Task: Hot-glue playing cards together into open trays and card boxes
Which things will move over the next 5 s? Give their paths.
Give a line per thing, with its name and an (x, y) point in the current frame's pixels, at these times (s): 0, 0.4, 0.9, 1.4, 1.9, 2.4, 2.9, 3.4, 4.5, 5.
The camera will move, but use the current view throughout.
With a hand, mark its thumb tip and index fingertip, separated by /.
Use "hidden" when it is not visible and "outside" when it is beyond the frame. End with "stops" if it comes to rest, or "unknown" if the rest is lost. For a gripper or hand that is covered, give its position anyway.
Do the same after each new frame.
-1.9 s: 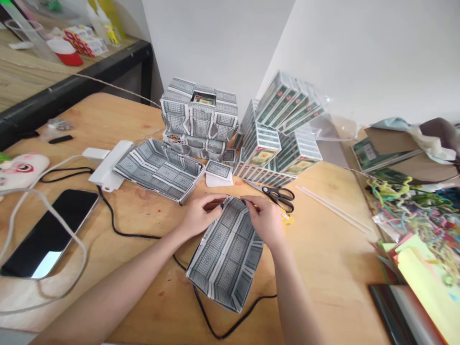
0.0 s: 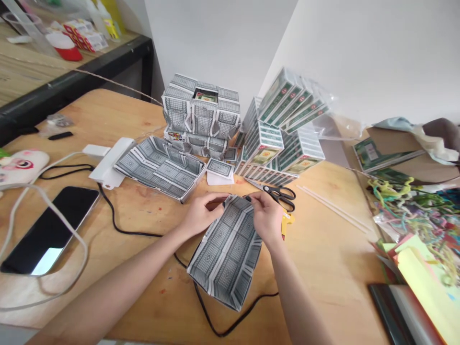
right hand: (254, 198)/(249, 198) (261, 187)/(256, 185) (244, 204)/(236, 202) (242, 204)/(234, 202) (241, 203)/(234, 201) (242, 204)/(244, 205) (241, 205)/(242, 205) (243, 208)/(240, 204) (287, 205)/(285, 204) (269, 221)/(285, 227)

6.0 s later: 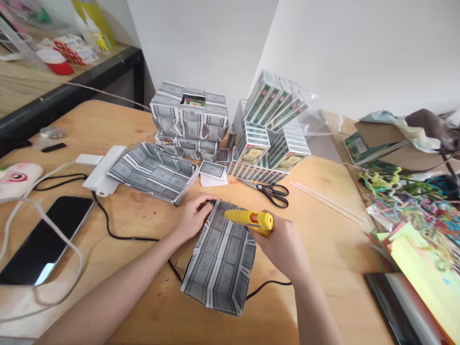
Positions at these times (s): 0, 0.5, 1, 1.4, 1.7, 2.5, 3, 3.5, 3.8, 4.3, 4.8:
yellow hot glue gun: (253, 220) (233, 225) (230, 230) (231, 230) (231, 230) (233, 231) (235, 231) (238, 230) (239, 229) (240, 229) (261, 213)
right hand: (255, 227)/(257, 228) (251, 234)/(240, 229) (247, 235)/(238, 229) (246, 235)/(241, 228) (245, 233)/(243, 228) (248, 234)/(246, 228) (252, 231)/(250, 229) (256, 230)/(253, 228) (258, 229)/(255, 228) (261, 227)/(258, 227) (279, 221)/(271, 210)

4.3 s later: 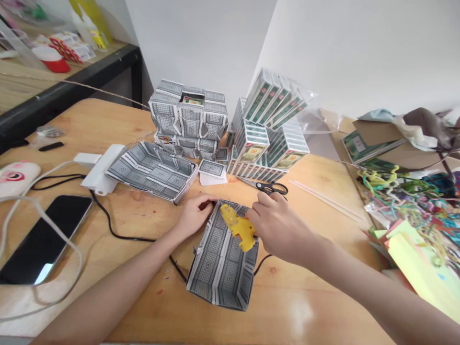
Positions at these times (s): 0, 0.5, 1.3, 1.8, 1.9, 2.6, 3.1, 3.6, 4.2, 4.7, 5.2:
yellow hot glue gun: (239, 226) (261, 210) (282, 216) (235, 230) (235, 230) (233, 231) (233, 231) (235, 229) (269, 214) (272, 205) (272, 206)
left hand: (212, 204)/(220, 202) (214, 205)/(218, 198) (216, 216)/(224, 201) (217, 212)/(223, 200) (216, 209)/(223, 201) stops
right hand: (260, 225)/(257, 225) (278, 218)/(271, 207) (282, 233)/(278, 218) (253, 237)/(240, 228) (250, 236)/(239, 226) (249, 235)/(241, 230) (252, 234)/(239, 226) (255, 234)/(240, 225) (278, 230)/(271, 209) (277, 206)/(267, 217) (274, 204)/(264, 219)

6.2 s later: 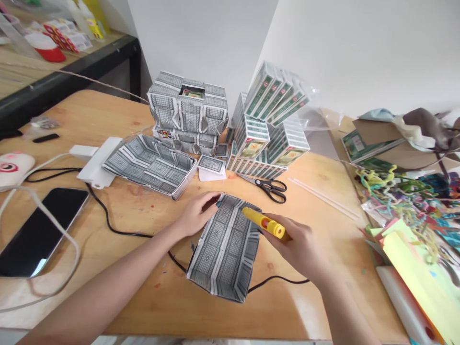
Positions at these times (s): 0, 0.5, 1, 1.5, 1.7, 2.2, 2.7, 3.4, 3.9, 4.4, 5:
yellow hot glue gun: (265, 223) (252, 224) (251, 223) (248, 222) (247, 226) (249, 229) (245, 225) (241, 227) (241, 238) (241, 225) (241, 243)
right hand: (268, 232)/(264, 219) (268, 226)/(253, 219) (266, 226)/(252, 218) (261, 226)/(250, 215) (260, 227)/(248, 216) (267, 231)/(251, 221) (260, 225)/(249, 220) (256, 227)/(251, 228) (258, 237)/(252, 240) (256, 229)/(249, 229) (257, 246)/(251, 247)

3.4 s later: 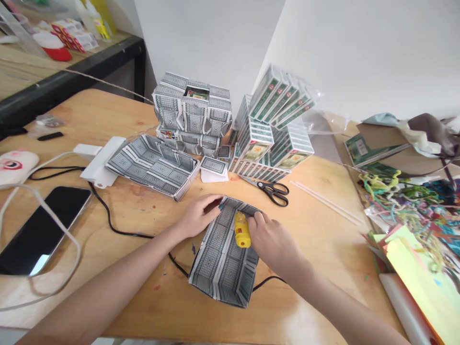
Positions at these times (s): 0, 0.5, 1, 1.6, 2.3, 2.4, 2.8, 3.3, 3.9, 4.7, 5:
yellow hot glue gun: (242, 230) (243, 241) (242, 228) (242, 246) (350, 228) (376, 224) (303, 231) (321, 220) (281, 222) (321, 214) (370, 221)
right hand: (258, 230)/(253, 231) (260, 241)/(254, 244) (258, 232)/(251, 232) (259, 250)/(252, 251) unknown

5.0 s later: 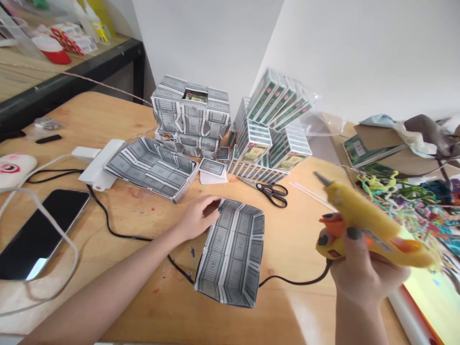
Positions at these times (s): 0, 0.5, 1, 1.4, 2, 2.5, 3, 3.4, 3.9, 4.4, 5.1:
open tray of grey-patterned playing cards: (231, 252) (231, 253) (230, 253) (230, 253) (230, 253) (230, 253) (232, 252) (232, 251) (232, 252) (233, 251) (238, 259)
yellow hot glue gun: (367, 222) (274, 220) (254, 224) (246, 231) (243, 234) (248, 232) (243, 229) (248, 229) (248, 230) (265, 231) (272, 215)
right hand: (338, 225)/(336, 224) (269, 227)/(273, 232) (258, 231)/(258, 227) (260, 235)/(255, 232) (257, 233)/(253, 234) (261, 232)/(258, 232) (256, 229)/(253, 228) (261, 230)/(257, 230) (266, 231)/(260, 232) (288, 239)/(280, 241) (259, 224)/(263, 221)

